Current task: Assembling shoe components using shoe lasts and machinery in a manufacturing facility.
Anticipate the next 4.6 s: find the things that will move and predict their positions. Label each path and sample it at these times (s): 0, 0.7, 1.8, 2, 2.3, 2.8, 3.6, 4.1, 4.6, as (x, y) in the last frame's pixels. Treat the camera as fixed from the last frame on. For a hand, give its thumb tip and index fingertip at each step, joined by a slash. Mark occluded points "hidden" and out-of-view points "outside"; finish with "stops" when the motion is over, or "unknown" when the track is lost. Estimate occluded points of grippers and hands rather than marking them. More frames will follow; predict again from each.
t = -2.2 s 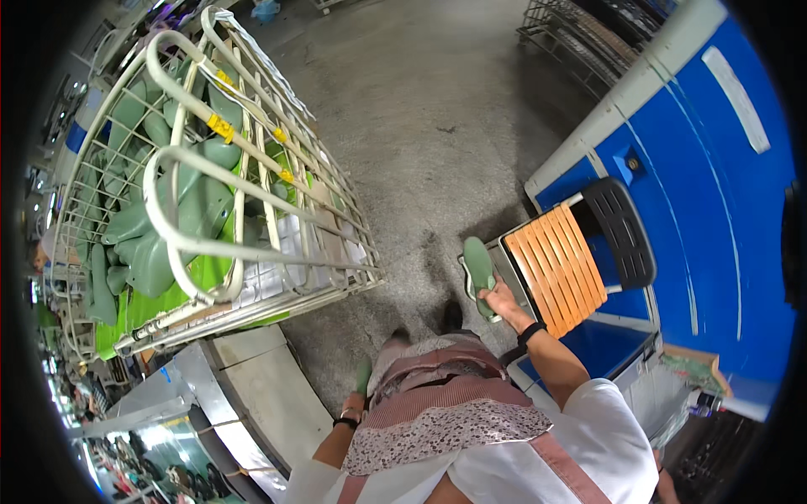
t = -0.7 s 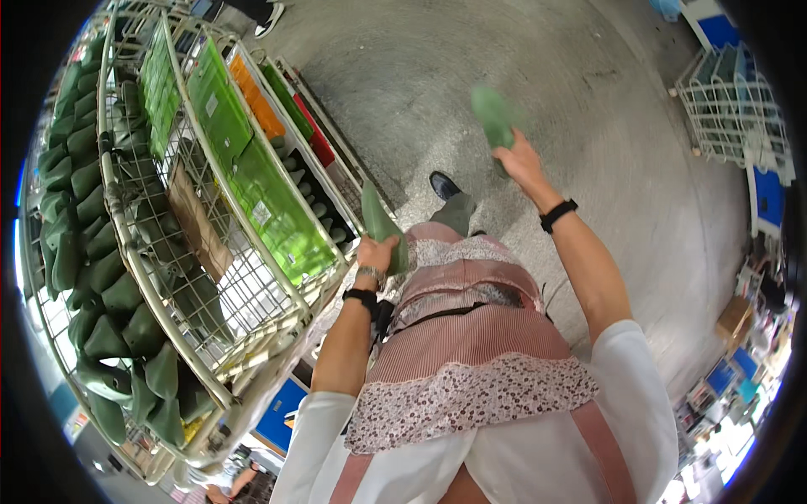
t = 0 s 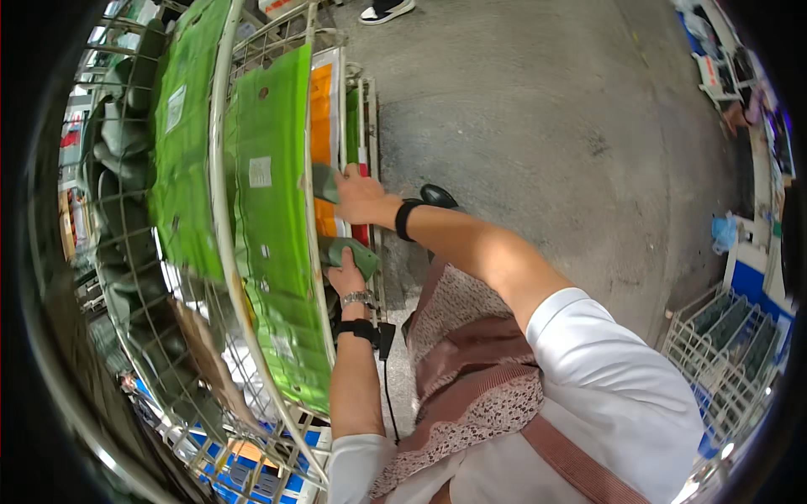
black shoe: hidden hidden (148, 413) (148, 413) (148, 413) (146, 412) (168, 425) (167, 415) (75, 310)
black shoe: hidden hidden (140, 408) (140, 408) (140, 408) (140, 408) (144, 408) (99, 298) (81, 220)
green shoe last: hidden hidden hidden hidden hidden (147, 418) (147, 416) (91, 298) (67, 227)
left hand: (346, 249)/(341, 261) (415, 352)/(405, 346) (301, 425)/(299, 419) (264, 421)/(264, 415) (213, 410)/(213, 405) (154, 411)/(145, 412) (174, 427)/(170, 425) (170, 419)/(172, 422) (85, 318)/(75, 308)
right hand: (336, 208)/(338, 183) (351, 252)/(345, 234) (348, 396)/(357, 391) (337, 395)/(346, 389) (302, 380)/(313, 375) (182, 350)/(187, 346) (147, 403)/(145, 407) (102, 297)/(99, 285) (78, 260)/(86, 248)

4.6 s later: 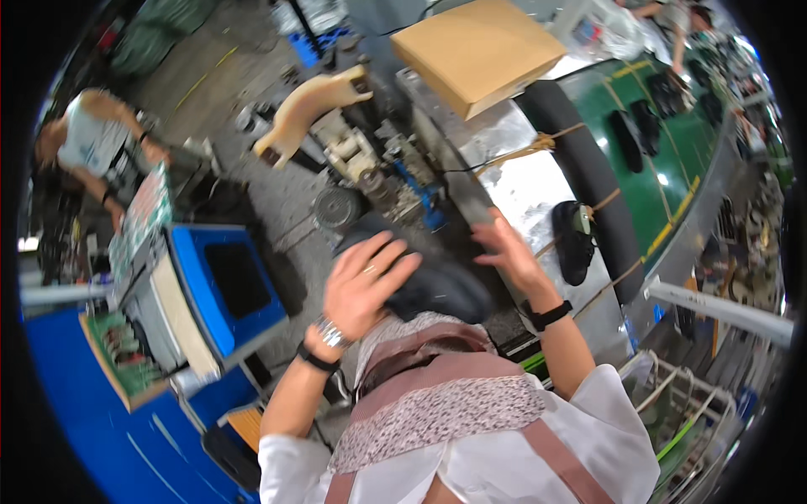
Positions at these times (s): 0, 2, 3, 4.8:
black shoe: (416, 277) (406, 278) (534, 170) (497, 209)
black shoe: (572, 242) (572, 242) (572, 238) (423, 193)
green shoe last: hidden (381, 200) (615, 292) (615, 292)
left hand: (385, 289)/(409, 258) (402, 273)/(387, 261) (508, 214)/(511, 180) (384, 192)/(427, 168)
right hand: (503, 221)/(504, 214) (464, 209)/(445, 202) (578, 256)/(606, 241) (400, 205)/(419, 145)

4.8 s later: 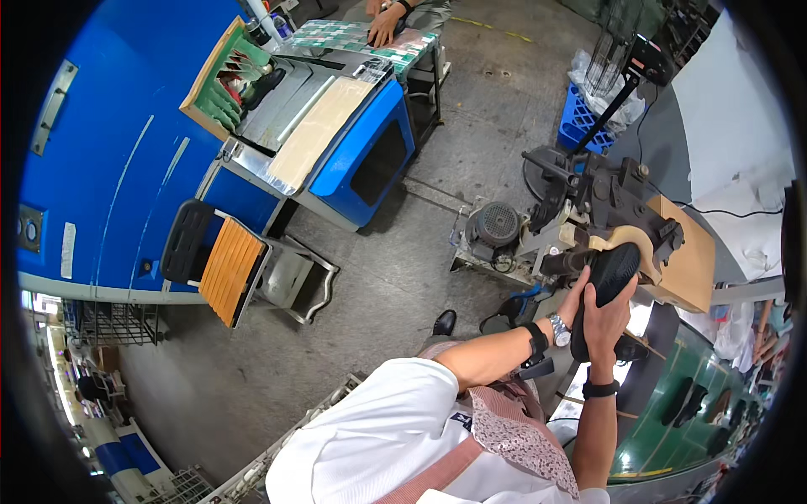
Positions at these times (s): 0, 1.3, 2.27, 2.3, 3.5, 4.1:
black shoe: (603, 296) (613, 376) hidden hidden hidden hidden
green shoe last: (579, 468) (579, 468) (574, 474) (572, 474) (201, 433) (182, 459)
green shoe last: hidden (576, 453) (547, 447) (545, 449) (228, 397) (206, 429)
left hand: (587, 268)/(613, 286) (612, 364)/(620, 349) (568, 438)/(576, 439) (562, 434)/(574, 441) (233, 420)/(238, 417) (208, 448)/(219, 450)
right hand: (594, 288)/(636, 274) (569, 452)/(585, 456) (546, 435)/(532, 444) (545, 438)/(534, 441) (228, 392)/(234, 393) (205, 430)/(212, 433)

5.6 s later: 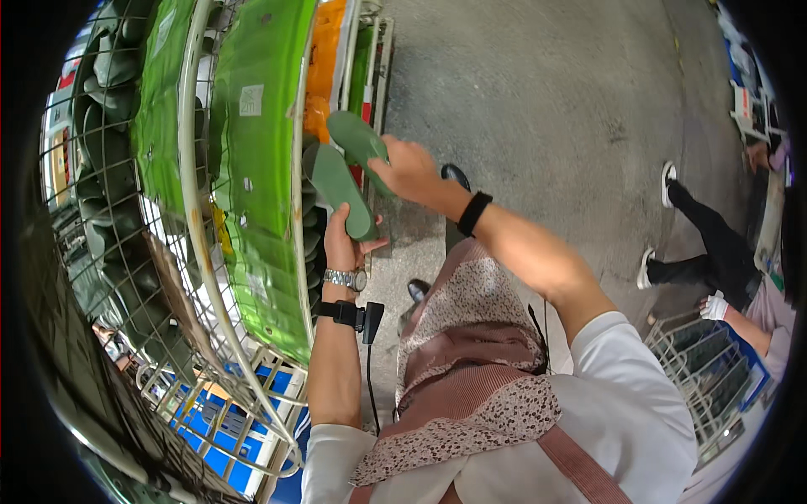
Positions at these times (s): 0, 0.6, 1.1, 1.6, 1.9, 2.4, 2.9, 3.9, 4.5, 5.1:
black shoe: hidden hidden hidden (124, 345) (124, 345) (124, 345) (124, 345) (127, 342) (87, 276) (72, 228)
left hand: (344, 205)/(362, 204) (377, 214)/(366, 203) (388, 369)/(384, 364) (314, 398)/(315, 390) (243, 373)/(245, 365) (183, 364)/(182, 360) (160, 387)/(156, 393) (143, 361)/(145, 363) (86, 291)/(88, 281) (71, 237)/(83, 231)
right hand: (376, 162)/(385, 154) (319, 126)/(316, 115) (369, 297)/(359, 276) (356, 337)/(355, 326) (337, 334)/(342, 327) (276, 311)/(281, 306) (194, 284)/(199, 278) (128, 342)/(125, 345) (78, 271)/(83, 265) (65, 241)/(62, 227)

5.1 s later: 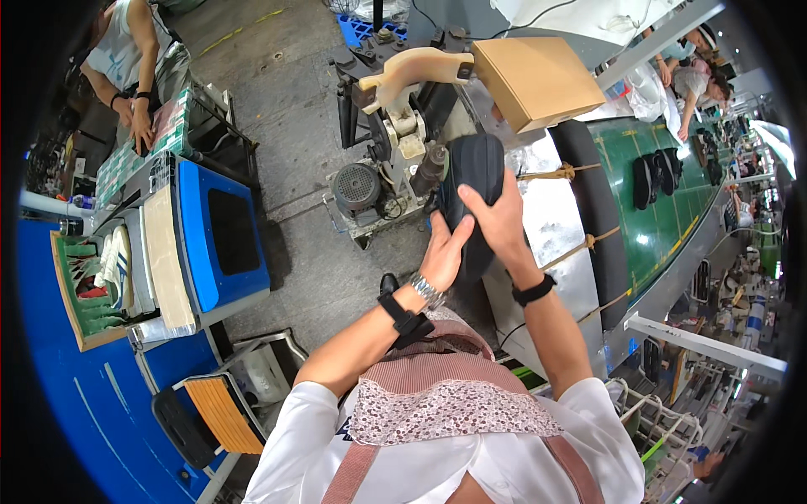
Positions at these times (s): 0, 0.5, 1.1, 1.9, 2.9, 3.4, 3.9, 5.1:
black shoe: (472, 202) (477, 178) (483, 174) (388, 292) (556, 231) stops
green shoe last: hidden hidden hidden (457, 180) (589, 281) (582, 284) stops
black shoe: (122, 150) (122, 150) (122, 150) (122, 150) (122, 150) (169, 217) (348, 227) (468, 182)
left hand: (463, 215)/(439, 208) (449, 176)/(482, 173) (446, 170)/(480, 173) (383, 288)/(368, 270) (254, 205)/(244, 223) (156, 203)/(167, 213) (325, 228)/(336, 220) (440, 208)/(466, 227)
right hand: (463, 188)/(489, 165) (453, 164)/(479, 136) (461, 172)/(488, 145) (461, 154)/(421, 160) (575, 291)/(589, 297) (501, 337)/(521, 328) (451, 238)/(457, 216) (455, 167)/(480, 130)

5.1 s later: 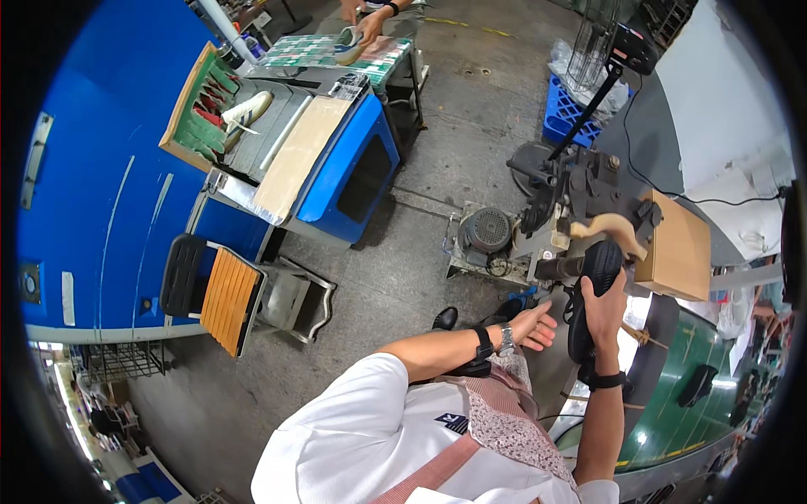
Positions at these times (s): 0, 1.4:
black shoe: (593, 297) (528, 358)
left hand: (551, 299)/(555, 326) (496, 327)/(499, 309)
right hand: (589, 279)/(621, 265) (585, 358)/(619, 345)

